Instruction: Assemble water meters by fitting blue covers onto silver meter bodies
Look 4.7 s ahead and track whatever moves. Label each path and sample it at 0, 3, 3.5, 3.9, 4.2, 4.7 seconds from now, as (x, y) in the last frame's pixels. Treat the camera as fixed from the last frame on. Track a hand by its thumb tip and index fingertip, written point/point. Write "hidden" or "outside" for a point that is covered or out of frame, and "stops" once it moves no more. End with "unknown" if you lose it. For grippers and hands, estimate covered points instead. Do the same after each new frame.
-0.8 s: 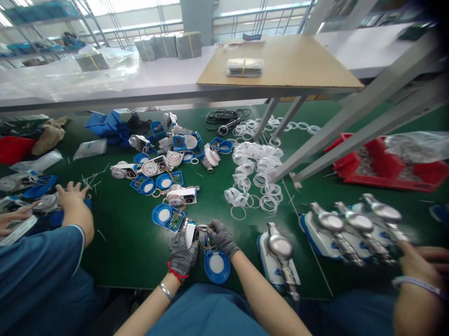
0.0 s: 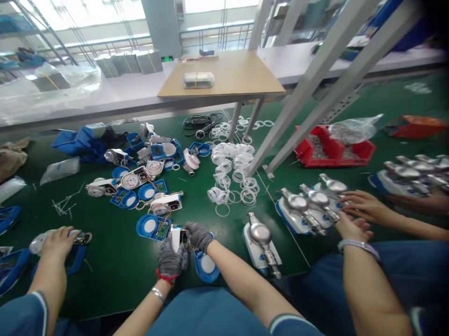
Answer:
silver and white water meter body: (178, 243) hidden hidden hidden (185, 260) (180, 260)
blue meter cover: (206, 265) (206, 229) (201, 231) (199, 236) (196, 235) (196, 238)
right hand: (189, 231)/(187, 228) (212, 226)/(208, 219) (201, 230)/(197, 217) (195, 237)/(194, 219) (190, 236)/(192, 218) (189, 240)/(191, 220)

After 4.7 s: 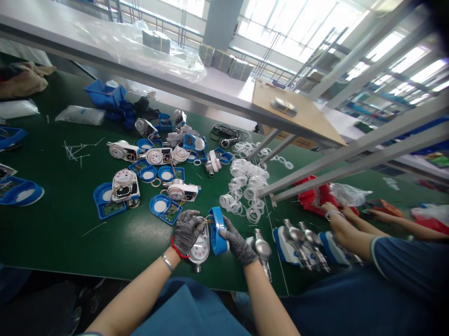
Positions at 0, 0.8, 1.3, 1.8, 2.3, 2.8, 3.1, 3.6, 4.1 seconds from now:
blue meter cover: (217, 231) (220, 238) (220, 235) (219, 229) (216, 231) (210, 234) stops
left hand: (203, 223)/(204, 222) (205, 222)/(200, 221) (206, 220)/(204, 219) (206, 234)/(200, 213) (202, 222)/(201, 219) (198, 222)/(199, 221) (201, 234)/(199, 222) (195, 223)/(196, 220) (201, 233)/(198, 219)
right hand: (221, 230)/(219, 214) (225, 239)/(220, 222) (226, 235)/(221, 219) (223, 228)/(218, 213) (218, 230)/(214, 214) (209, 235)/(210, 218) (207, 236)/(209, 217) stops

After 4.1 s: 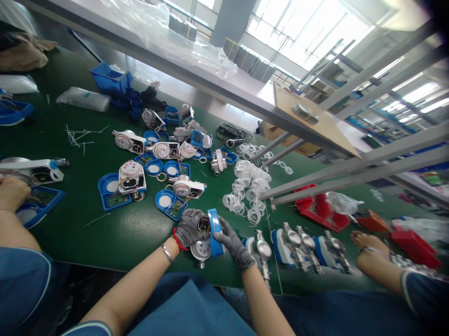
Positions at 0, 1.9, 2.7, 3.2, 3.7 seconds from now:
blue meter cover: (215, 232) (202, 228) (212, 233) stops
left hand: (209, 231)/(205, 218) (200, 231)/(193, 218) (196, 223)/(198, 218) (199, 228)/(198, 222) (199, 227)/(196, 224)
right hand: (216, 233)/(217, 217) (199, 239)/(206, 223) (213, 236)/(219, 221) (215, 234)/(219, 221) (211, 238)/(217, 222)

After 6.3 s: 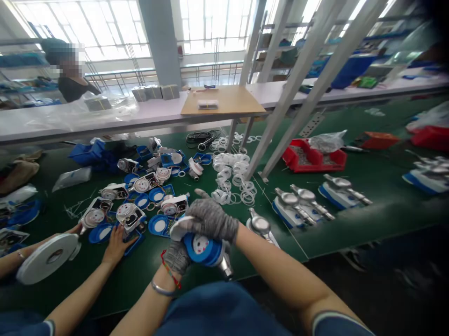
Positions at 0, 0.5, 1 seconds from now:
silver and white water meter body: (219, 257) (210, 225) (224, 247)
blue meter cover: (201, 247) (213, 242) (224, 256)
left hand: (120, 244)/(131, 234) (129, 241)/(141, 236) unknown
right hand: (182, 230)/(184, 223) (233, 243)/(223, 259) (229, 244)/(225, 235)

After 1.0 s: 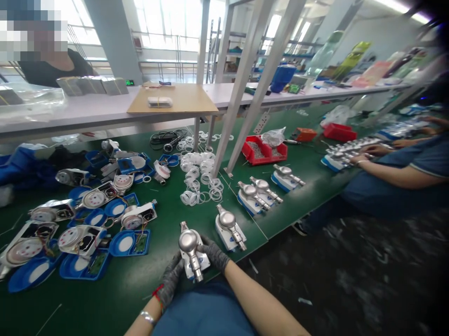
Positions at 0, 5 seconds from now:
blue meter cover: (130, 244) (197, 259)
right hand: (196, 247)/(193, 238) (201, 268)/(203, 261)

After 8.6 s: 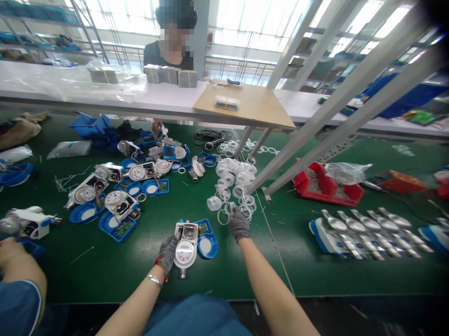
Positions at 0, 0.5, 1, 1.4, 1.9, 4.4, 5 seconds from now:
silver and white water meter body: (186, 246) (185, 244) (184, 247) (184, 247) (183, 249) (176, 254) (175, 258)
blue meter cover: (206, 240) (206, 240) (206, 240) (206, 240) (205, 239) hidden (174, 243)
white plastic ring: (231, 208) (186, 253) (184, 255) (184, 255) (184, 254) (184, 254) hidden
left hand: (181, 231)/(184, 235) (182, 244)/(180, 240) (177, 246)/(179, 247) (177, 245)/(179, 248) (194, 237)/(191, 221) (174, 236)/(177, 232) (170, 238)/(171, 235)
right hand: (230, 212)/(229, 209) (195, 245)/(194, 251) (191, 241)/(190, 245) (191, 241)/(190, 244) (211, 241)/(212, 235) unknown

